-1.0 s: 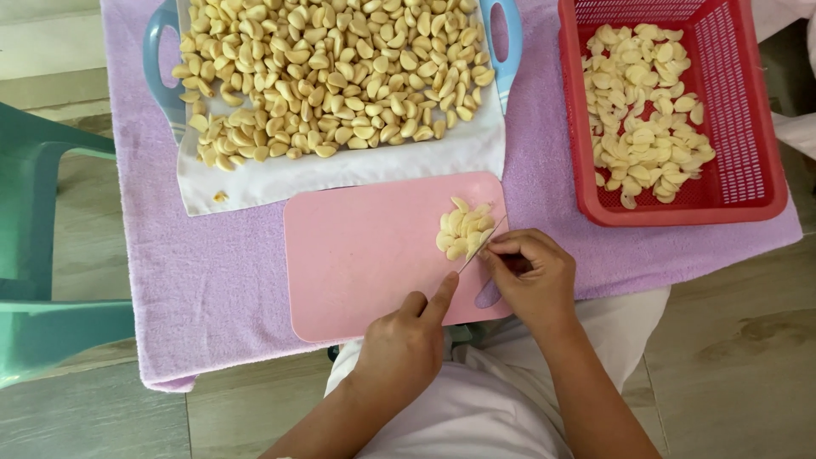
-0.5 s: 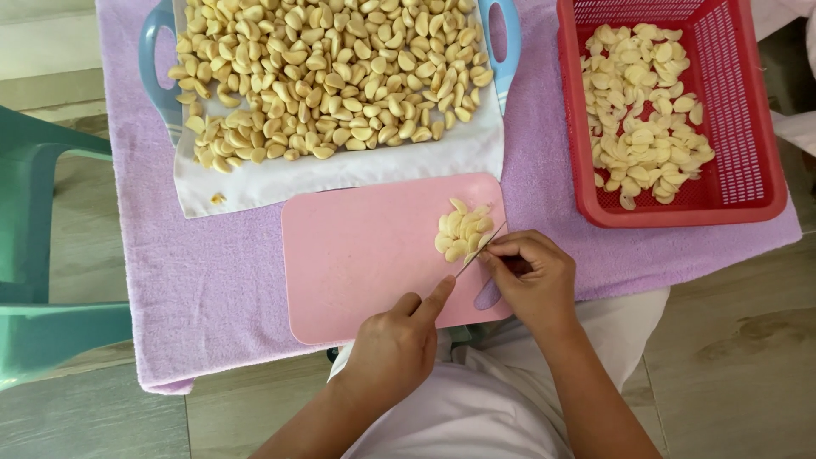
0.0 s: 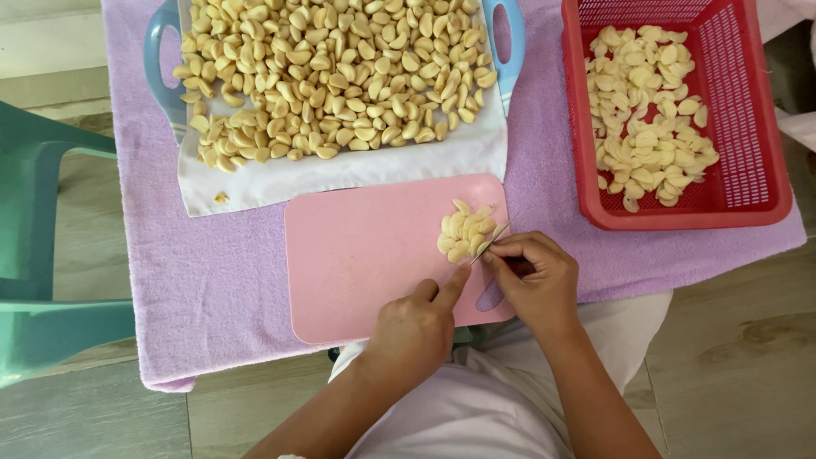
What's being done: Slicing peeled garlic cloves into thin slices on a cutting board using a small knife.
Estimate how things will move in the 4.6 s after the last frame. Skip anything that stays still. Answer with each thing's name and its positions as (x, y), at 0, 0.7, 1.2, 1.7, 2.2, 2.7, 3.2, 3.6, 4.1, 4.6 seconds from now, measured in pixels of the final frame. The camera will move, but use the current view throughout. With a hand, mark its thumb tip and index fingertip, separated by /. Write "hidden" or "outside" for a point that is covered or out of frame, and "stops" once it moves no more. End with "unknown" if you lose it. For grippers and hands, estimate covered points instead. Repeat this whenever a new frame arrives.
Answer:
small knife with dark handle: (469, 265) (458, 275) (448, 282) (445, 281) (427, 271) (430, 269) (471, 282) (654, 173) (660, 145) (612, 97)
pink cutting board: (399, 259) (399, 259) (399, 259) (399, 259) (399, 259) (401, 255) (441, 284) (595, 221) (583, 241) (517, 303)
small pile of garlic slices: (465, 232) (465, 232) (465, 232) (465, 232) (465, 232) (464, 224) (518, 242) (695, 174) (688, 141) hidden
left hand: (440, 312)/(464, 267) (428, 322)/(446, 278) (428, 328)/(446, 277) (425, 329)/(443, 277) (374, 313)/(417, 276) (364, 309)/(412, 274) (398, 297)/(461, 277) (575, 161)/(658, 174) (590, 146)/(675, 142) (586, 114)/(603, 101)
right hand: (488, 254)/(491, 252) (481, 259)/(475, 261) (316, 128)/(311, 124) (441, 169)/(440, 150) (506, 304)/(521, 260) (513, 302)/(507, 281) (580, 327)/(570, 302) (752, 296)/(730, 269) (736, 304)/(712, 276) (656, 357)/(645, 332)

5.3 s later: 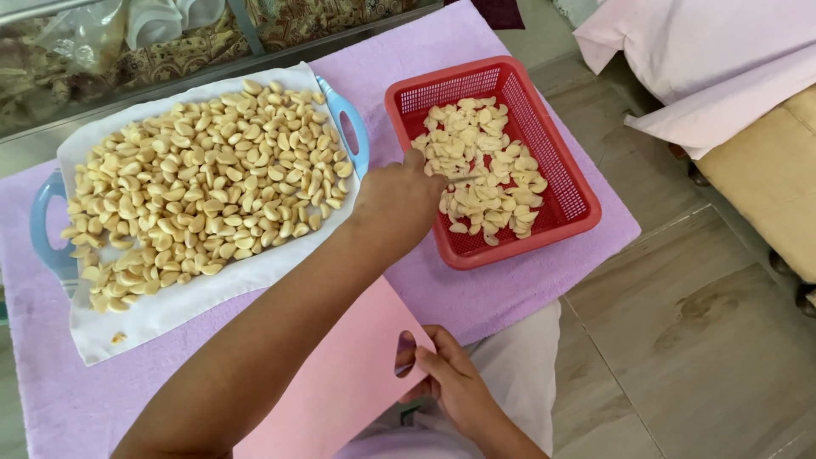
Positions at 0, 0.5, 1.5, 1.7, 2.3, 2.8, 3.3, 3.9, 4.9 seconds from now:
small knife with dark handle: (440, 182) (435, 181) hidden hidden (425, 183) (345, 244) (328, 396) (295, 407) (242, 365)
pink cutting board: (321, 380) (312, 383) (308, 366) (308, 366) (308, 366) (308, 366) (308, 366) (296, 365) (284, 360)
left hand: (420, 201)/(433, 190) (419, 204)/(423, 200) (406, 156)/(404, 149) (408, 154)/(403, 156) (406, 199)/(413, 197) (317, 271)/(328, 253) outside/(310, 397) outside/(272, 412) (170, 422)/(144, 392)
right hand: (418, 351)/(405, 341) (400, 365)/(412, 311) (439, 361)/(429, 326) (453, 337)/(442, 311) (459, 166)/(460, 159) (503, 170)/(491, 156) (376, 194)/(369, 180) (289, 225)/(262, 212) (397, 278)/(371, 263)

